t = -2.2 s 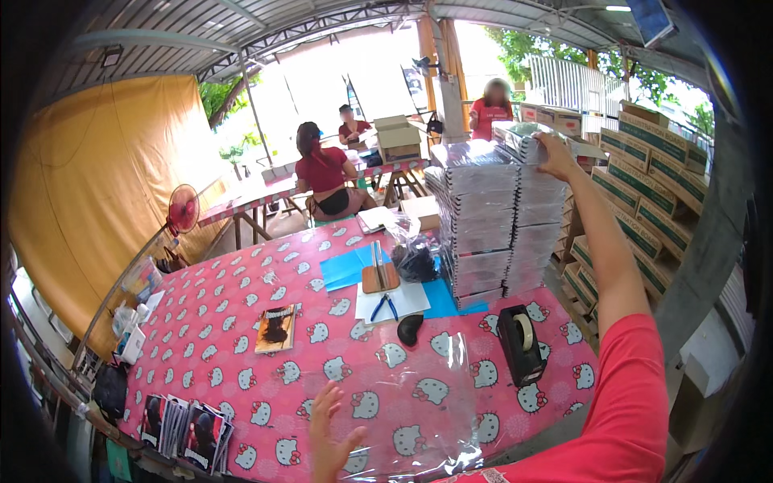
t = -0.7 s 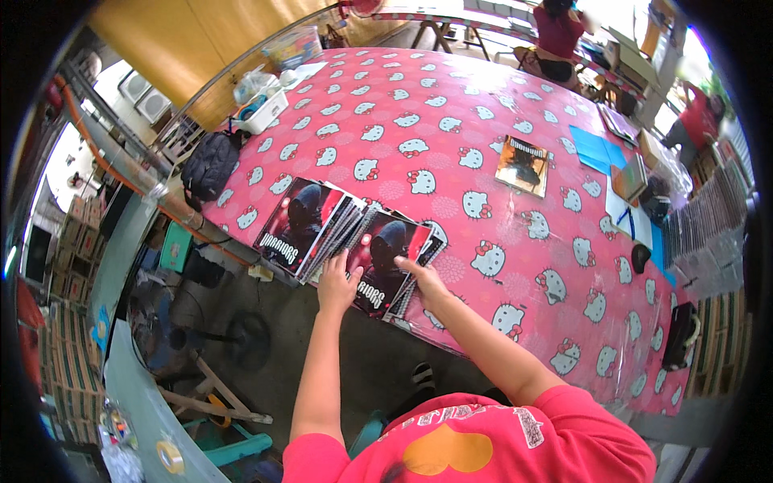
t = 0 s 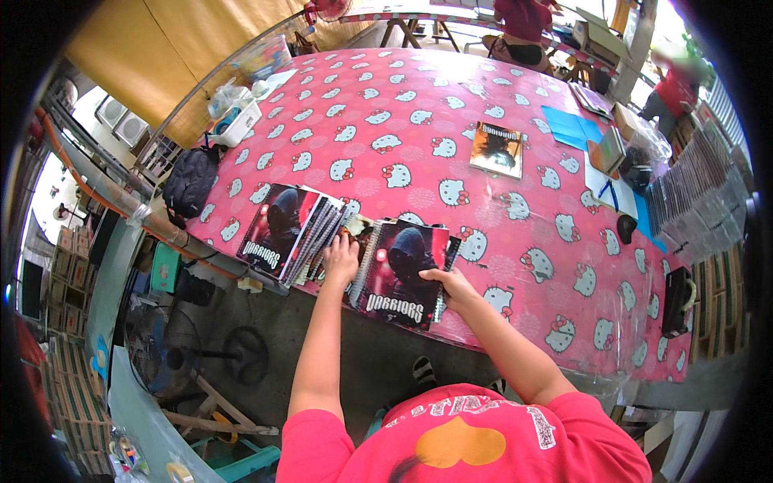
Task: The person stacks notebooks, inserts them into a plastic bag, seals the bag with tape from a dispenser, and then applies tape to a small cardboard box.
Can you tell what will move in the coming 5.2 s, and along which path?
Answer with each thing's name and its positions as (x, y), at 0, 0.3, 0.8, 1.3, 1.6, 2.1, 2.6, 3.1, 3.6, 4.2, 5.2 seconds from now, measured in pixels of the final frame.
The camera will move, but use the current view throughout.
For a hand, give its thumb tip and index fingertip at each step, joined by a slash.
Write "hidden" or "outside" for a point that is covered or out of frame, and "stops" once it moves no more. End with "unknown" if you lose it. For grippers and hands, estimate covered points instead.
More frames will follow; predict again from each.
stack of spiral notebooks: (405, 273) (441, 285) (447, 289) (474, 305) (477, 318) (494, 254) (483, 248) (477, 246) (473, 241) (467, 258) (619, 306)
notebook with archer cover: (351, 245) (369, 259) (364, 260) (361, 259) (377, 252) hidden hidden hidden hidden hidden hidden
notebook with orange cover: (496, 150) (496, 150) (496, 150) (496, 150) (496, 150) (496, 150) (496, 150) (496, 150) (484, 218) hidden hidden
left hand: (359, 245)/(342, 234) (387, 278)/(368, 249) (380, 270)/(348, 219) (375, 253)/(346, 220) (380, 217)/(371, 212) (422, 255)/(451, 220) (451, 292)/(439, 255) (454, 284)/(426, 245) (454, 272)/(409, 225) (449, 288)/(422, 248) (580, 294)/(566, 245)
right hand: (424, 273)/(423, 267) (468, 294)/(462, 286) (485, 310)/(468, 290) (514, 330)/(487, 305) (515, 343)/(493, 312) (499, 286)/(503, 249) (499, 279)/(518, 220) (525, 157)/(544, 158) (507, 230)/(499, 213) (481, 285)/(495, 237) (622, 336)/(628, 297)

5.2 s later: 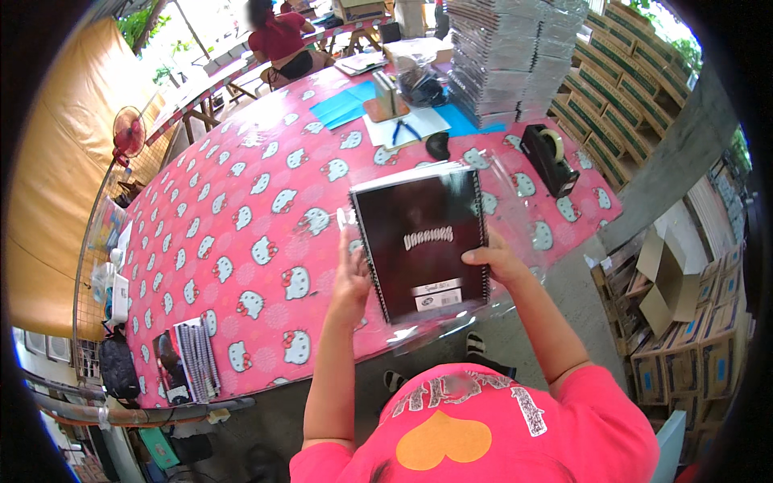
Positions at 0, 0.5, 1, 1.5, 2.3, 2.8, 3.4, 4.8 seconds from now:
stack of spiral notebooks: (423, 244) (476, 241) (469, 232) (441, 241) (444, 234) (445, 225) (452, 224) (448, 229)
left hand: (372, 267)/(347, 230) (472, 275)/(436, 248) (464, 242)/(431, 235) (422, 226)/(417, 245) (408, 237)/(395, 241) (440, 221)/(440, 229) (439, 230)/(419, 221) (387, 203)/(387, 211)
right hand: (466, 259)/(454, 215) (504, 256)/(496, 209) (492, 235)/(484, 214) (508, 207)/(510, 201) (504, 206)/(509, 207) (475, 221)/(480, 219) (505, 319)/(493, 309) (483, 236)/(482, 224)

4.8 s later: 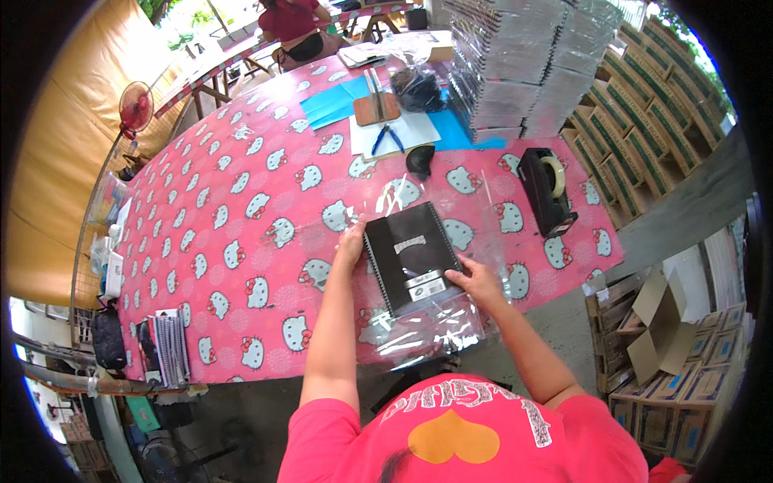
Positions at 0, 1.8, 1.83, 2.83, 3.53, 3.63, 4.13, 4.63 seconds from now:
clear plastic wrapping sheet: (408, 266) (393, 268) (392, 269) (420, 269) stops
left hand: (356, 218)/(360, 223) (341, 297)/(338, 295) (356, 292)/(351, 291) (391, 273)/(381, 250) (401, 279)/(394, 248) (408, 278)/(405, 249) (427, 275)/(415, 239) (427, 274)/(415, 237)
right hand: (447, 273)/(452, 256) (418, 283)/(415, 272) (416, 278)/(415, 270) (430, 269)/(424, 270) (420, 297)/(407, 239) unknown

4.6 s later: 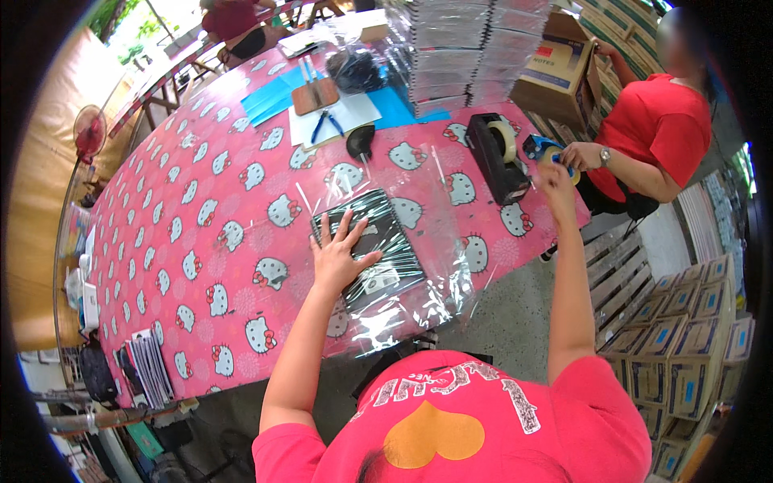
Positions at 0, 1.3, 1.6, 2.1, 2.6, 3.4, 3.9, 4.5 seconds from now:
left hand: (380, 258)/(364, 221) (343, 295)/(332, 283) (328, 240)/(318, 230) (339, 212)/(338, 219) (342, 215)/(334, 217) (341, 216)/(330, 217) (335, 212)/(338, 215) (334, 216)/(322, 214)
right hand: (531, 179)/(537, 170) (413, 267)/(415, 250) (396, 201)/(397, 194) (376, 196)/(379, 202) (355, 214)/(356, 205) (351, 203)/(351, 192) (350, 197)/(359, 188) (354, 228)/(353, 218)

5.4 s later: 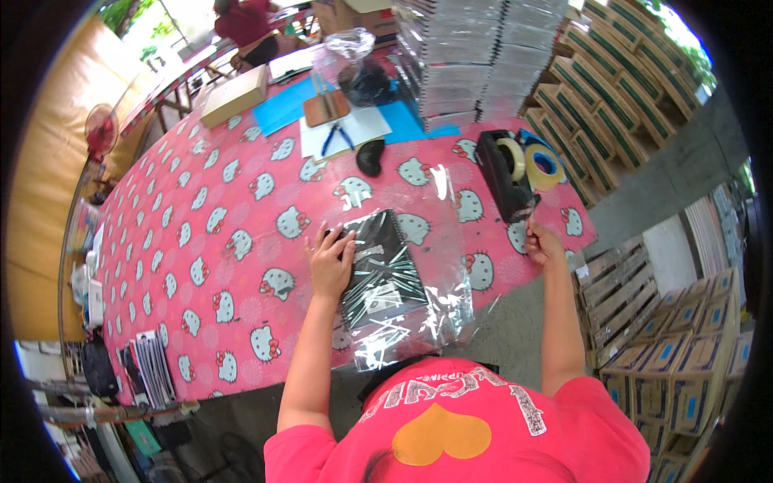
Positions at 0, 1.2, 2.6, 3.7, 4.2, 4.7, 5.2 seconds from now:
stack of spiral notebooks: (379, 270) (354, 222) (347, 238) (366, 232) (368, 234) (359, 233) (355, 237)
clear plastic wrapping sheet: (383, 283) (353, 215) (347, 233) (365, 223) (366, 226) (356, 225) (358, 217)
left hand: (352, 245)/(351, 235) (349, 244)/(305, 214) (355, 289)/(339, 236) (349, 310)/(359, 243) (349, 306)/(363, 238) (349, 302)/(354, 232) (299, 210)/(291, 193)
right hand: (521, 222)/(521, 225) (380, 239)/(384, 178) (416, 278)/(368, 252) (523, 185)/(529, 193) (471, 213)/(471, 221) (410, 220)/(420, 186) (375, 183)/(371, 160)

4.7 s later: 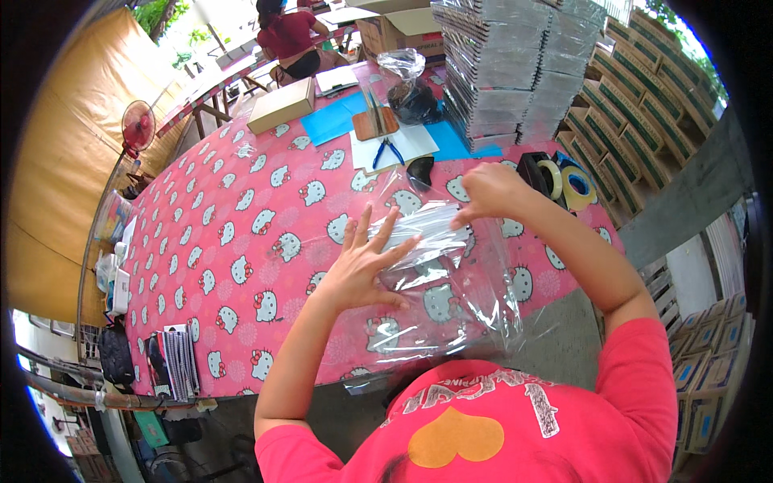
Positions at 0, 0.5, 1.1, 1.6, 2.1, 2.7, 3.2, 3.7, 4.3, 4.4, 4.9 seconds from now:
stack of spiral notebooks: (419, 239) (420, 241) (420, 241) (414, 246) (414, 246) (412, 235) (420, 269) (424, 274) stops
clear plastic wrapping sheet: (417, 232) (419, 224) (412, 220) (411, 234) (414, 242) (410, 225) (421, 277) stops
left hand: (405, 304)/(416, 238) (368, 212)/(359, 196) (399, 233)/(393, 211) (402, 238)/(399, 215) (404, 253)/(395, 245) (395, 206)/(390, 201) (423, 320)/(413, 312) (418, 314)/(387, 293) (419, 314)/(387, 293) (421, 313)/(387, 292) (415, 301)/(385, 292)
right hand: (466, 230)/(475, 200) (437, 194)/(432, 173) (412, 186)/(414, 175) (421, 229)/(414, 209) (431, 245)/(432, 238) (409, 203)/(416, 197) (438, 314)/(446, 305) (573, 218)/(579, 217) (558, 242)/(557, 247) (520, 260)/(521, 265) (443, 267)/(443, 228)

